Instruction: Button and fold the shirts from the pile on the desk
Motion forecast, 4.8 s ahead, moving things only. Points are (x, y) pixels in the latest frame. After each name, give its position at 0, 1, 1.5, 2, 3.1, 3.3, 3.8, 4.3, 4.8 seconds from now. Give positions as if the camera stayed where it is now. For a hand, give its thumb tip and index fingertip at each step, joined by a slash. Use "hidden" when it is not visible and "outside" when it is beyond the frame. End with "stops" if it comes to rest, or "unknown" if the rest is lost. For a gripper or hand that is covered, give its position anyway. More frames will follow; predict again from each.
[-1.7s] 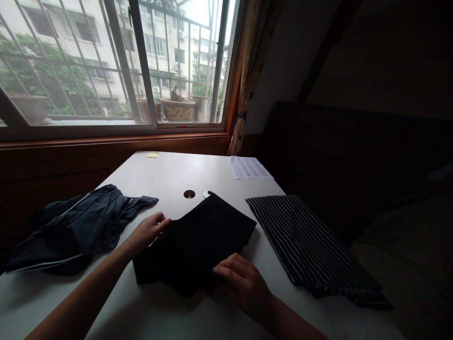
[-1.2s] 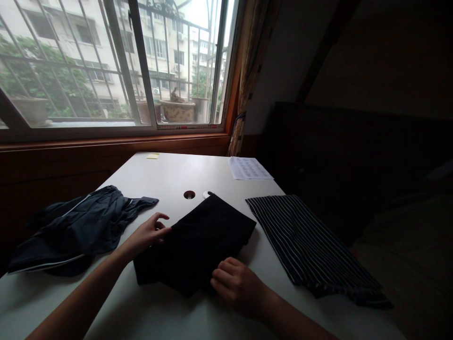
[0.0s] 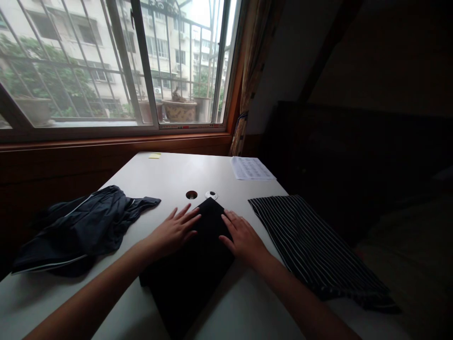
black folded shirt: (193, 260) (197, 254) (195, 253) (219, 267) (227, 263) (244, 263) (353, 266) (342, 240) (307, 237)
left hand: (196, 232)/(202, 216) (188, 227)/(193, 210) (154, 252)/(158, 235) unknown
right hand: (221, 237)/(221, 218) (242, 256)/(242, 234) (210, 300)/(199, 279) (248, 240)/(243, 241) (247, 217)/(251, 215) (271, 221)/(273, 219) unknown

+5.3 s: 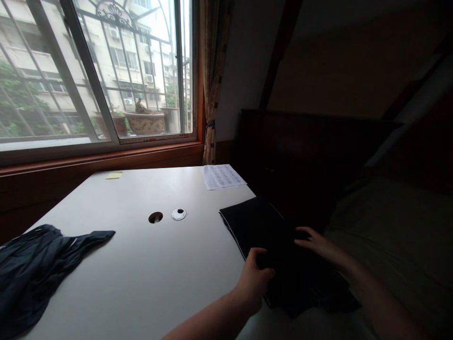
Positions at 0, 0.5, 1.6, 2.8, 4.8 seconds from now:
black folded shirt: (280, 250) (280, 252) (270, 250) (273, 252) (190, 312)
navy polo shirt with white trim: (27, 280) (27, 280) (27, 280) (27, 280) (144, 333)
left hand: (277, 274)/(267, 253) (249, 253)/(248, 231) (232, 225)/(227, 213) (302, 320)/(295, 277) outside
right hand: (291, 236)/(292, 228) (296, 238)/(292, 224) (272, 213)/(270, 204) (288, 253)/(280, 238) (187, 260)/(184, 248)

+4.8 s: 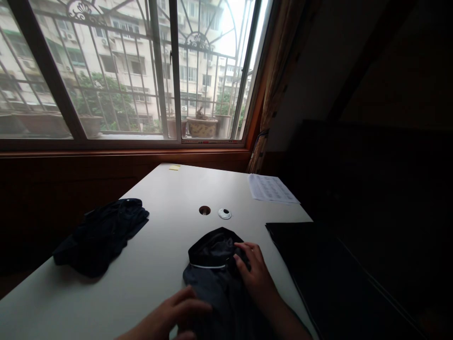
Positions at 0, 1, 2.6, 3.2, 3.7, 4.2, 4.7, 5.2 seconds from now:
navy polo shirt with white trim: (219, 297) (213, 304) (218, 260) (203, 245) (202, 298) (197, 321) (195, 326) (189, 337)
left hand: outside/(212, 318) (182, 310)/(179, 303) (174, 161)/(178, 159) (159, 294)/(170, 291) (150, 334)/(166, 318) (139, 329)/(143, 336) (128, 260)/(138, 256) (106, 275)/(114, 263)
right hand: (238, 258)/(235, 246) (239, 273)/(240, 275) (266, 166)/(261, 156) (250, 293)/(239, 286) (257, 328)/(246, 311) (257, 334)/(249, 331) unknown

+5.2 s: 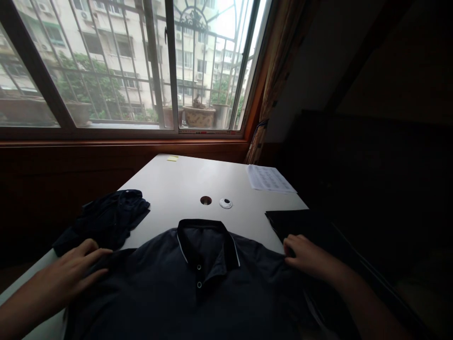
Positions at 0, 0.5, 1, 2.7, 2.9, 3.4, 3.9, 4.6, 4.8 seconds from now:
navy polo shirt with white trim: (200, 316) (201, 313) (199, 292) (202, 290) stops
left hand: (112, 264)/(119, 253) (175, 235)/(175, 234) (180, 207)/(182, 207) (203, 249)/(200, 250) (203, 248)/(201, 249) (204, 247)/(199, 250) (204, 247)/(198, 251) (203, 248)/(201, 249) (203, 247)/(203, 247)
right hand: (287, 257)/(285, 254) (230, 237)/(232, 234) (232, 209)/(230, 209) (209, 247)/(209, 250) (210, 246)/(209, 248) (211, 244)/(208, 247) (211, 249)/(211, 249) (210, 247)/(206, 244) (210, 246)/(207, 245)

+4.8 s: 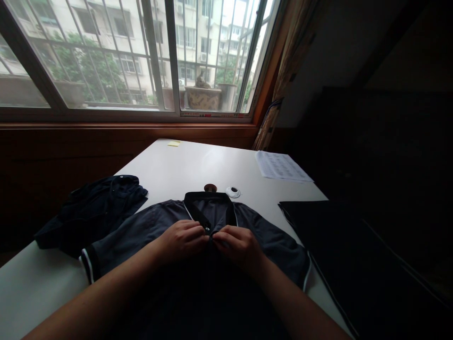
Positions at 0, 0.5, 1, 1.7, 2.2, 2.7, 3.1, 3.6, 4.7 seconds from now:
left hand: (207, 243)/(207, 243) (203, 243)/(212, 238) (204, 243)/(208, 241) (198, 239)/(204, 239) (200, 249)/(213, 244) (202, 252)/(210, 252) (200, 251)/(205, 253) (199, 233)/(203, 233) (205, 231)/(203, 233)
right hand: (216, 241)/(212, 240) (217, 244)/(213, 242) (216, 244)/(213, 242) (214, 245)/(216, 246) (223, 233)/(219, 233) (230, 225)/(226, 228) (232, 229)/(228, 235) (215, 220)/(208, 217) (218, 226)/(215, 222)

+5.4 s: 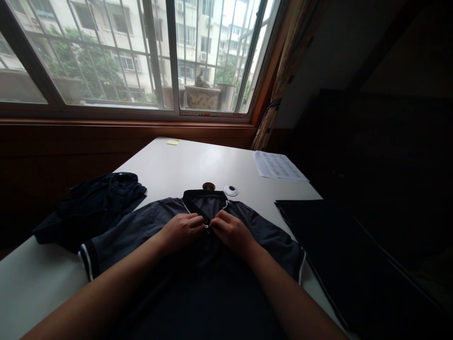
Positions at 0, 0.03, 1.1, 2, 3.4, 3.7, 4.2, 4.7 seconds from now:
left hand: (203, 229)/(199, 233) (204, 229)/(199, 232) (205, 230)/(200, 233) (204, 228)/(201, 231) (202, 228)/(203, 228) (197, 222)/(200, 224) (199, 216)/(203, 212) (210, 218)/(211, 219)
right hand: (213, 226)/(210, 227) (213, 226)/(209, 227) (212, 225)/(216, 225) (212, 228)/(209, 226) (211, 228)/(209, 229) (211, 230)/(212, 233) (214, 225)/(209, 218) (219, 226)/(214, 223)

